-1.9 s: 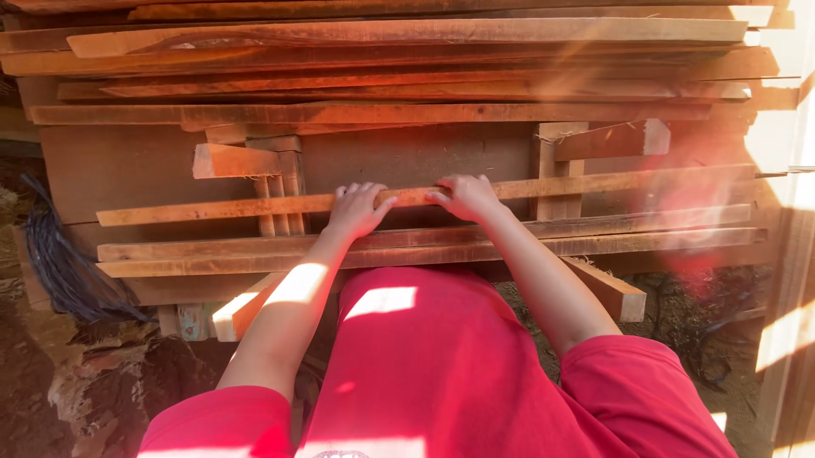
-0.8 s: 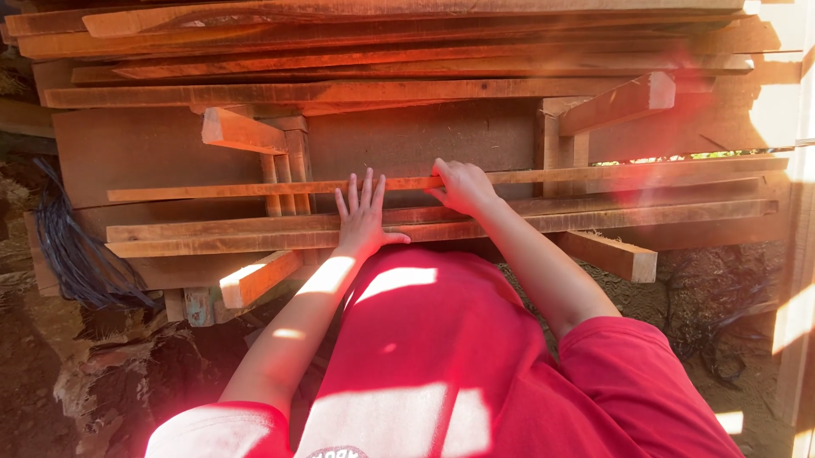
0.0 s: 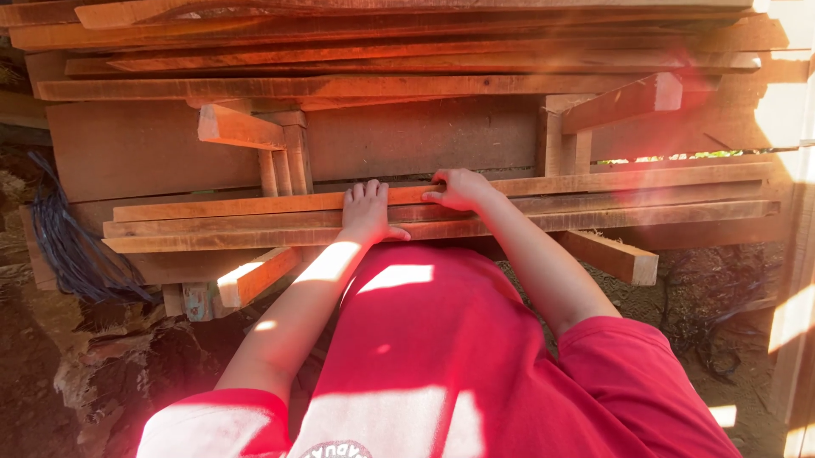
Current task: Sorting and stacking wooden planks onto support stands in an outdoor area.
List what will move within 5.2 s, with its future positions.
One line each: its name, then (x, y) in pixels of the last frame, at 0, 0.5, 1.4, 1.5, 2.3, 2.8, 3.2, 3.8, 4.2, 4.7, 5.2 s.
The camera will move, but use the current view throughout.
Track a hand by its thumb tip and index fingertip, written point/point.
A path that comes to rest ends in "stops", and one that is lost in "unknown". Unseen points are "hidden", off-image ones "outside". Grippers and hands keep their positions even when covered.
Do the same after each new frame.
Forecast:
light orange wooden slat: (436, 195) (434, 192) (427, 211) (431, 212) (431, 215) (424, 211) (414, 215) (420, 217) (418, 218) (417, 212) (423, 202)
left hand: (405, 237)/(384, 186) (408, 235)/(385, 182) (395, 223)/(393, 204) (393, 227)/(392, 206) (394, 229)/(392, 206) (390, 228)/(392, 205) (398, 227)/(390, 203) (400, 228)/(392, 210) (398, 230)/(392, 211) (397, 221)/(391, 212) (396, 211)/(395, 193)
right hand: (424, 197)/(435, 187) (419, 202)/(440, 189) (429, 223)/(437, 200) (429, 223)/(435, 200) (426, 226)/(430, 202) (436, 222)/(435, 198) (430, 224)/(429, 200) (423, 230)/(429, 206) (424, 229)/(429, 209) (427, 220)/(434, 204) (414, 216)/(420, 199)

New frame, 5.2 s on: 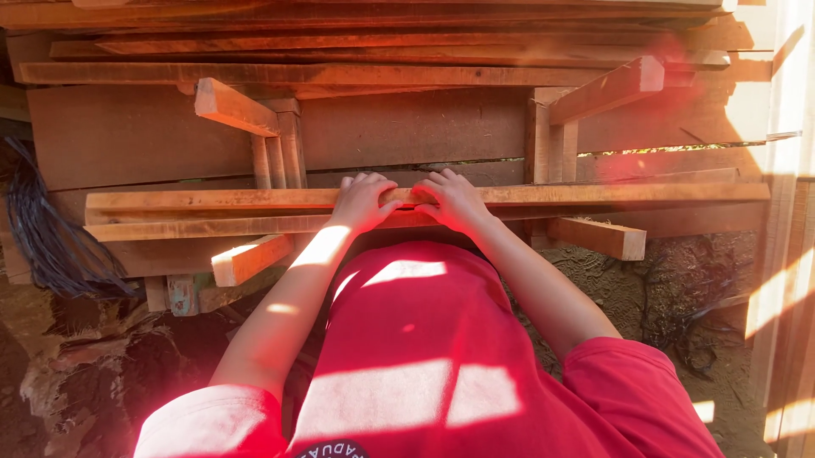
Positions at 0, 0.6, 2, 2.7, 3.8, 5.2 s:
left hand: (396, 205)/(395, 188) (392, 208)/(385, 190) (393, 210)/(396, 186) (394, 228)/(392, 184) (391, 230)/(392, 184) (410, 209)/(394, 189)

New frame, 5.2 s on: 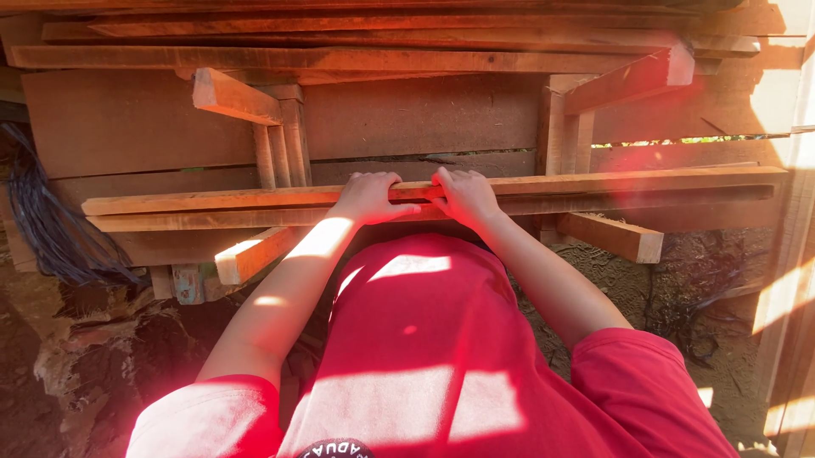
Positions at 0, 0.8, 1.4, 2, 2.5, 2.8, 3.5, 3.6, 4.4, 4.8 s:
light orange wooden slat: (430, 188) (428, 191) (430, 191) (431, 194) (428, 195) (436, 205) stops
brown wooden slat with tapered end: (364, 60) (364, 60) (364, 60) (364, 60) (364, 60) (364, 60) (387, 59) (399, 53) (456, 136) (447, 128)
left hand: (415, 208)/(399, 186) (406, 232)/(400, 183) (397, 226)/(396, 181) (397, 227)/(397, 184) (404, 183)/(392, 178) (357, 89)/(345, 64) (336, 78)/(327, 54) (337, 75)/(329, 45) (361, 157)/(359, 142) (369, 144)/(367, 122)
right hand: (434, 200)/(441, 180) (425, 206)/(433, 182) (427, 191)/(441, 191) (418, 202)/(443, 194) (423, 175)/(435, 174) (466, 104)/(476, 68) (469, 80)/(477, 54) (475, 76)/(481, 45) (545, 143)/(564, 128) (502, 144)/(510, 119)

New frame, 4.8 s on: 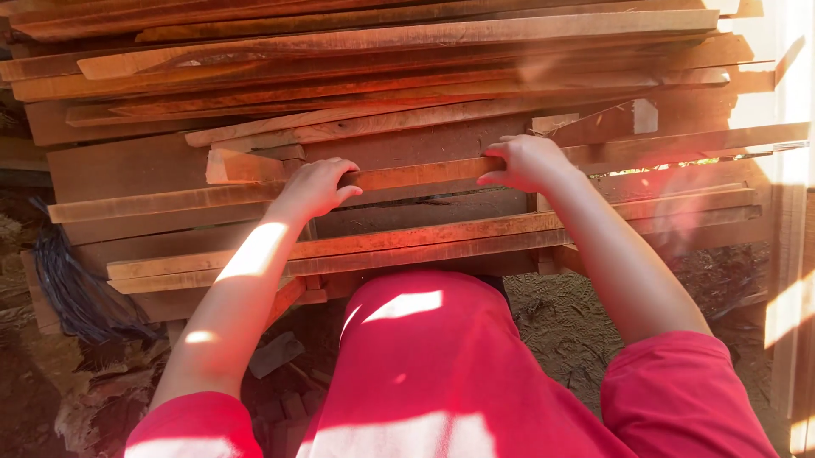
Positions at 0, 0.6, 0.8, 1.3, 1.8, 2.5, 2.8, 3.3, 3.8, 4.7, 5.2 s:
brown wooden slat with tapered end: (427, 174) (418, 176) (416, 175) (419, 220) (417, 220) (413, 208) (414, 207) (412, 217) (407, 216) (414, 217) (414, 217)
left hand: (356, 192)/(353, 170) (364, 193)/(361, 173) (369, 186)/(361, 173) (374, 216)/(366, 218) (374, 219)/(367, 213) (380, 222)/(366, 201) (379, 221)/(367, 203) (375, 219)/(367, 214) (375, 219)/(368, 210) (378, 219)/(369, 215) (379, 220)/(372, 218)
right hand: (481, 183)/(487, 157) (444, 179)/(453, 160) (429, 174)/(439, 166) (435, 213)/(443, 207) (416, 213)/(433, 209) (417, 209)/(428, 194) (419, 215)/(430, 196) (423, 219)/(430, 209) (411, 222)/(435, 214) stops

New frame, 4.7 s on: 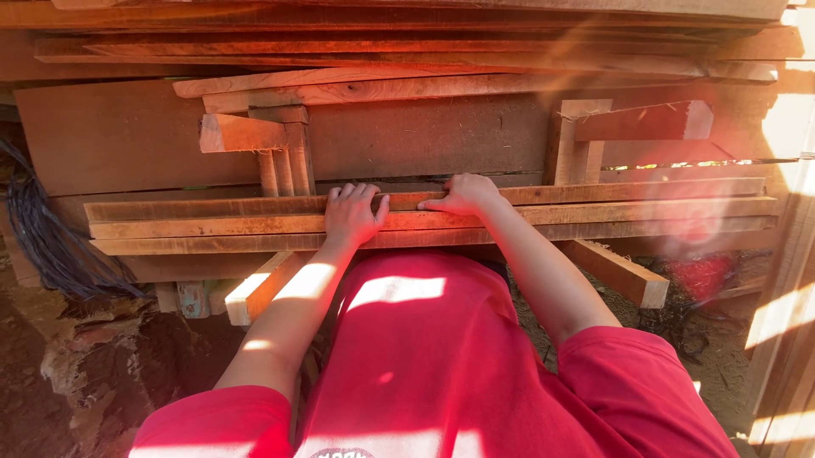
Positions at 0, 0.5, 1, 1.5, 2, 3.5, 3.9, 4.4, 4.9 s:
brown wooden slat with tapered end: (425, 201) (426, 203) (434, 194) (419, 256) (427, 240) stops
left hand: (385, 199)/(375, 193) (386, 200)/(377, 196) (396, 209)/(373, 186) (388, 285)/(386, 258) (384, 258)/(386, 236) (392, 262)/(396, 239) stops
right hand: (423, 205)/(446, 198) (422, 204)/(448, 200) (425, 208)/(450, 184) (452, 280)/(457, 255) (450, 257)/(447, 237) (439, 261)/(439, 241) (440, 261)/(437, 241) (422, 233)/(429, 213) (409, 229)/(423, 216)

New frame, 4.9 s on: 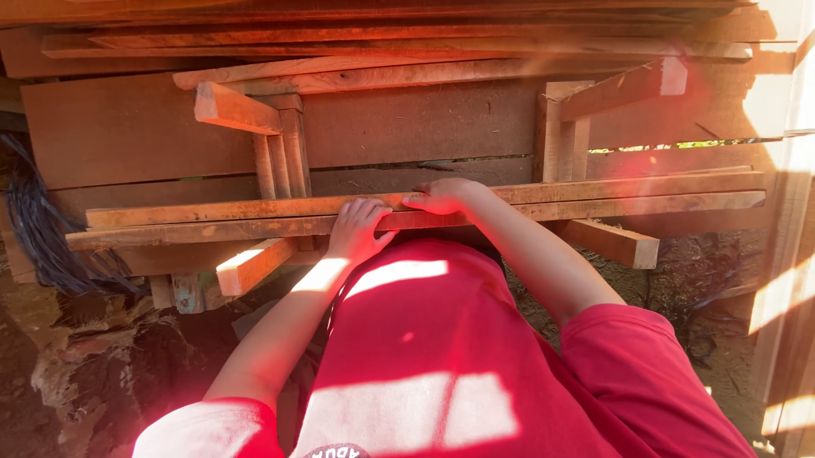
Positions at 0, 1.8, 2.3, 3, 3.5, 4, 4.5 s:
thin dark brown wooden slat: hidden hidden outside (445, 117) (443, 132) (436, 134) (442, 160)
left hand: (392, 233)/(389, 212) outside outside (347, 123)/(323, 133) (354, 151)/(353, 126) (366, 154)/(361, 128) (429, 211)/(400, 147)
right hand: (404, 199)/(417, 191) outside outside (541, 124)/(549, 115) (505, 143)/(505, 119) (458, 144)/(466, 122) (420, 161)/(428, 156)

